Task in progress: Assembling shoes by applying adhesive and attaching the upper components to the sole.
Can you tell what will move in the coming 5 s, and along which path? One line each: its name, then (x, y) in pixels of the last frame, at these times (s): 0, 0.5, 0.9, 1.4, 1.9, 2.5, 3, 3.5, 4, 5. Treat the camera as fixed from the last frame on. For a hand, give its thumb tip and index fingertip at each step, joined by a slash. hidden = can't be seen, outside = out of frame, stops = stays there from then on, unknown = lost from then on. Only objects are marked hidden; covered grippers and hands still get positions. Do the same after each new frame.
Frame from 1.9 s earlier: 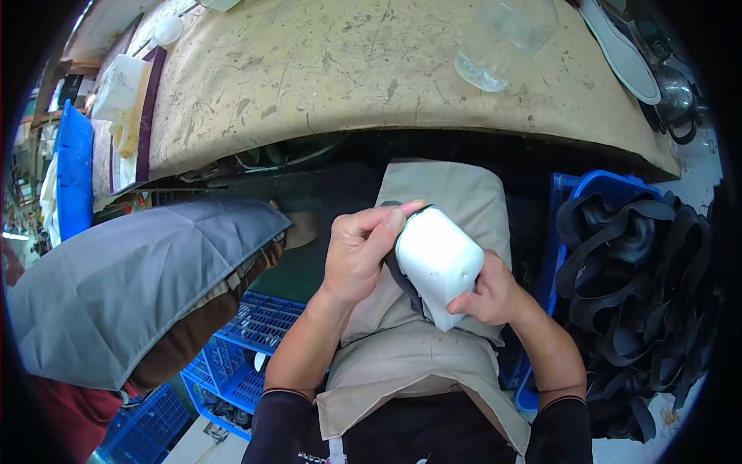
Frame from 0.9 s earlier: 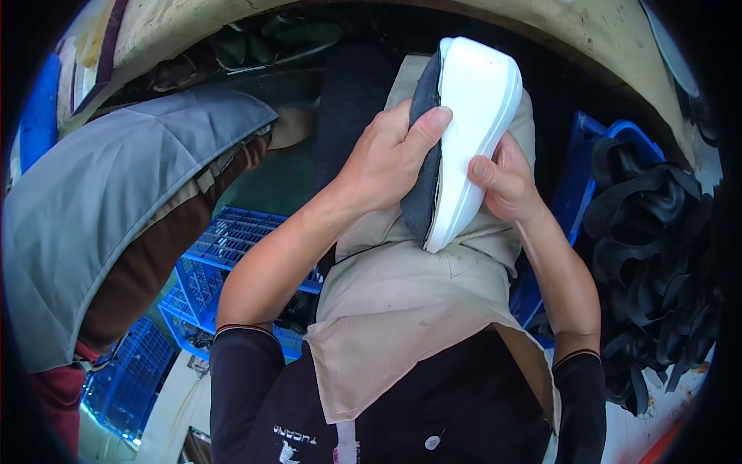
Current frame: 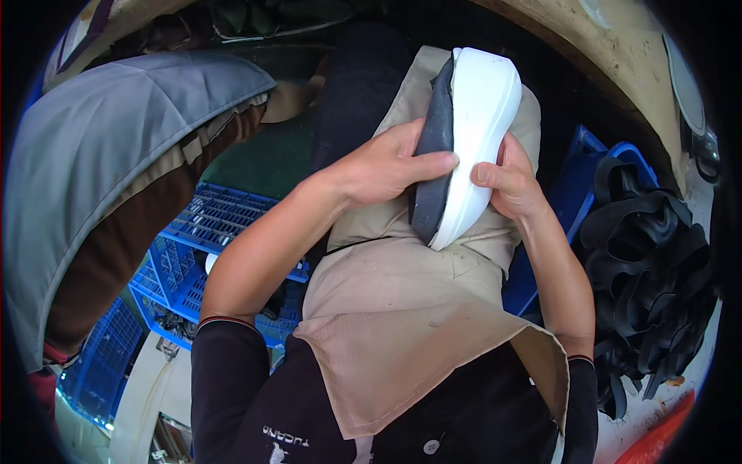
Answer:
black sandal with white wedge sole: (464, 142) (601, 65) (478, 86) (455, 120) (398, 89) (345, 90) (308, 155) (438, 79) (585, 121) (495, 121)
left hand: (451, 178)/(455, 143) (573, 102)/outside (485, 42)/(426, 28) (451, 78)/(411, 77) (390, 48)/(362, 56) (326, 55)/(311, 65) (286, 117)/(284, 111) outside (572, 178)/outside (502, 149)/outside
right hand: (465, 173)/(457, 116) (634, 150)/(581, 45) (587, 133)/(573, 94) (487, 121)/(483, 103) (424, 88)/(419, 73) (355, 190)/(360, 129) (313, 224)/(320, 175) unknown

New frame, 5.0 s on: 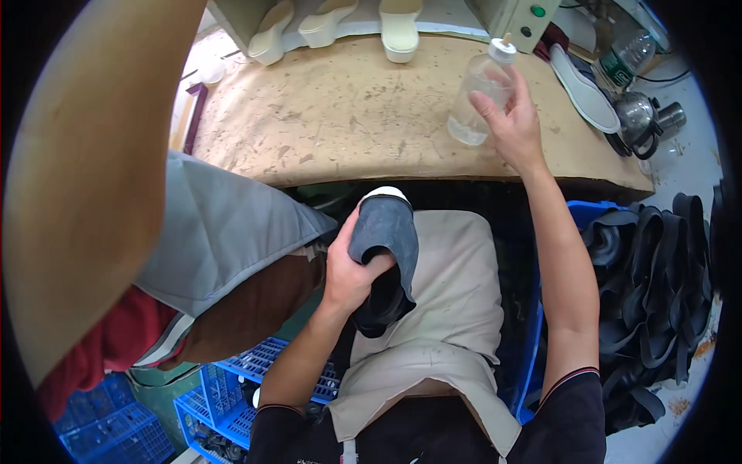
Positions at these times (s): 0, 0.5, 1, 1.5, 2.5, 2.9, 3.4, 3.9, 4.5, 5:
black sandal with white wedge sole: (385, 255) (365, 266) (364, 261) (362, 264) (358, 274) (359, 271) (367, 264) (398, 230) (402, 235) (386, 248)
clear plastic bottle with needle nozzle: (482, 97) (497, 213) (464, 262) (467, 259) (461, 248) (467, 255) (467, 253) (532, 121) (517, 113) (517, 113)
left hand: (387, 261)/(369, 208) (368, 273)/(356, 224) (369, 277)/(353, 226) (358, 281)/(348, 227) (361, 281)/(350, 233) (355, 285)/(346, 235) (367, 281)/(356, 230) (403, 235)/(387, 183) (404, 248)/(381, 207) (373, 251)/(372, 211)
right hand: (478, 103)/(511, 67) (484, 232)/(500, 179) (473, 267)/(460, 231) (472, 262)/(456, 231) (455, 262)/(440, 226) (461, 270)/(444, 233) (469, 265)/(457, 222) (522, 122)/(549, 94) (421, 236)/(418, 191) (409, 239)/(391, 207)

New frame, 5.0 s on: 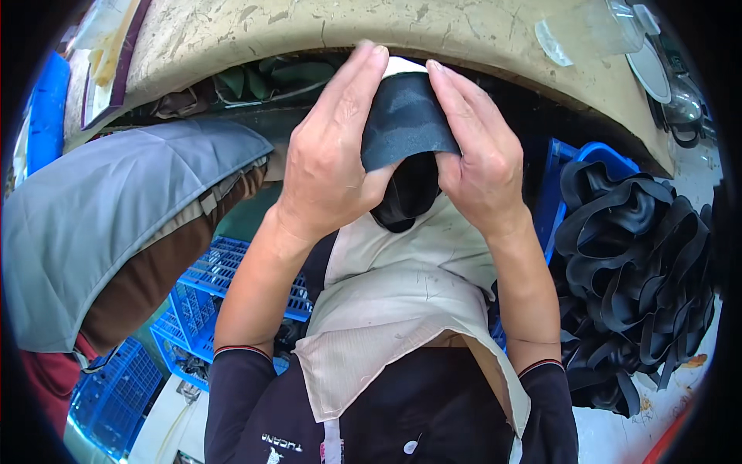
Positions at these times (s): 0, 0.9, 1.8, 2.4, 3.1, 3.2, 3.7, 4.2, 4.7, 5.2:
black sandal with white wedge sole: (406, 142) (422, 192) (488, 218) (419, 190) (404, 212) (403, 208) (440, 247) (381, 316) (412, 339) (428, 317)
left hand: (381, 143)/(391, 72) (412, 164)/(412, 137) (477, 176)/(477, 174) (384, 93)/(405, 114) (373, 203)/(370, 142) (378, 199)/(374, 142) (453, 204)/(427, 182) (368, 225)/(349, 262) (390, 272)/(377, 264) (433, 343)/(445, 273)
right hand: (445, 133)/(426, 72) (445, 166)/(453, 143) (528, 203)/(510, 191) (457, 106)/(443, 124) (372, 99)/(380, 108) (379, 99)/(384, 115) (479, 138)/(430, 132) (387, 357)/(395, 273) (435, 334)/(425, 289) (439, 281)/(419, 221)

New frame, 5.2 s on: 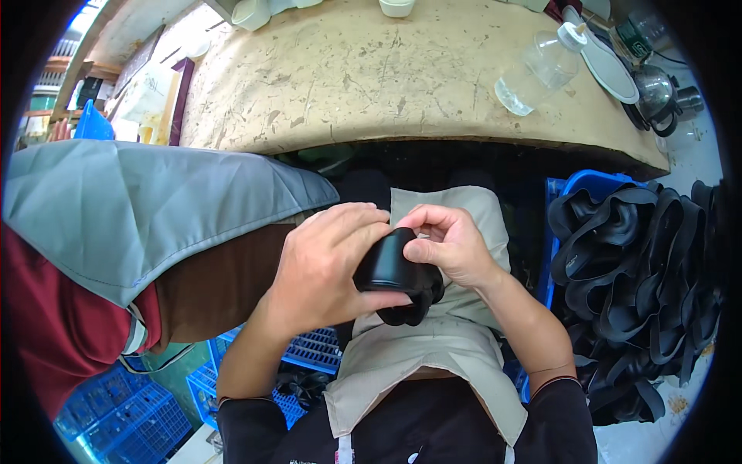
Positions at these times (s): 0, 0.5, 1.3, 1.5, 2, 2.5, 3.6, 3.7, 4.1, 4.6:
black sandal with white wedge sole: (400, 274) (454, 219) (370, 234) (357, 236) (372, 237) (376, 255) (373, 250) (368, 243) (334, 241) (336, 257)
left hand: (404, 288)/(393, 231) (373, 288)/(356, 248) (357, 189)/(363, 172) (348, 192)/(351, 178) (356, 179)/(369, 182) (354, 203)/(354, 224) (319, 206)/(359, 208) (304, 197)/(347, 200) (287, 189)/(325, 196) (302, 211)/(337, 228)
right hand: (405, 255)/(395, 228) (508, 193)/(508, 145) (376, 188)/(373, 175) (367, 194)/(366, 182) (378, 175)/(375, 185) (364, 192)/(391, 215) (380, 203)/(391, 231) (377, 198)/(383, 227) (374, 275)/(378, 278) (371, 306)/(388, 300)

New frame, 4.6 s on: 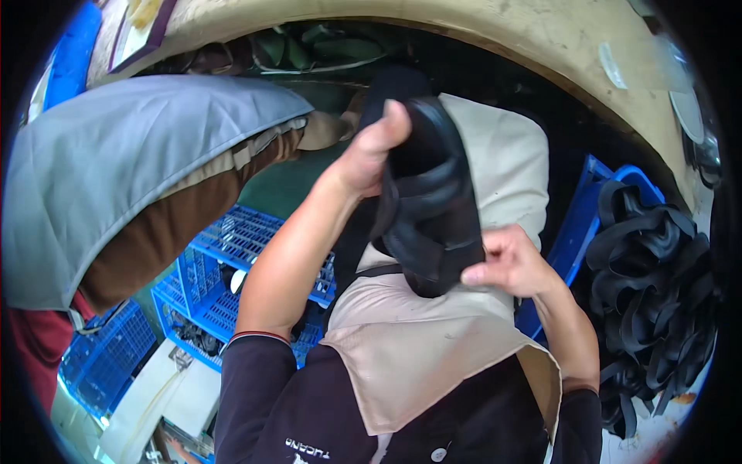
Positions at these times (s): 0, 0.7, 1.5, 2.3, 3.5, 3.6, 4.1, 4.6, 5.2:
black sandal with white wedge sole: (429, 195) (404, 212) (566, 204) (567, 208) (556, 204) (550, 207) (516, 205) (518, 200) (527, 203)
left hand: (388, 102)/(441, 147) (299, 140)/(362, 143) (540, 96)/(577, 152) (559, 177)/(560, 175) (572, 142)/(557, 148) (573, 138)/(546, 146) (554, 126)/(535, 157) (530, 122)/(527, 128) (524, 137)/(528, 149)
right hand: (460, 278)/(485, 275) (429, 168)/(445, 201) (585, 168)/(567, 136) (596, 188)/(578, 155) (572, 182)/(560, 157) (566, 183)/(554, 158) (539, 175)/(525, 155) (549, 172)/(531, 151) (571, 178)/(547, 155)

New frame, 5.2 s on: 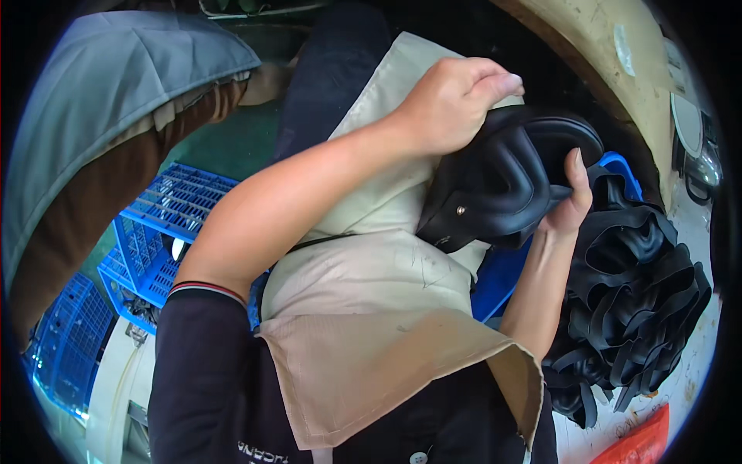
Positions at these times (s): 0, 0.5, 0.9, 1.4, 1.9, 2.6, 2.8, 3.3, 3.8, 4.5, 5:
black sandal with white wedge sole: (504, 180) (510, 189) (515, 189) (511, 185) (549, 226) (611, 225) (584, 212) (543, 241) (544, 202) (565, 191) (429, 121)
left hand: (512, 93)/(511, 111) (500, 113)/(497, 135) (495, 121)/(474, 156) (472, 130)/(438, 148) (524, 169)/(499, 184) (658, 154)/(639, 165) (637, 117)/(626, 133) (607, 80)/(577, 96) (590, 78)/(541, 93) (587, 36)/(562, 65) (379, 15)/(431, 36)
right hand: (567, 157)/(536, 122) (577, 173)/(552, 138) (586, 185)/(559, 150) (582, 182)/(550, 153) (598, 238)/(562, 192) (623, 199)/(597, 174) (601, 180)/(571, 168) (562, 197)/(532, 195) (543, 142)/(535, 156) (579, 159)/(577, 159) (477, 143)/(443, 126)

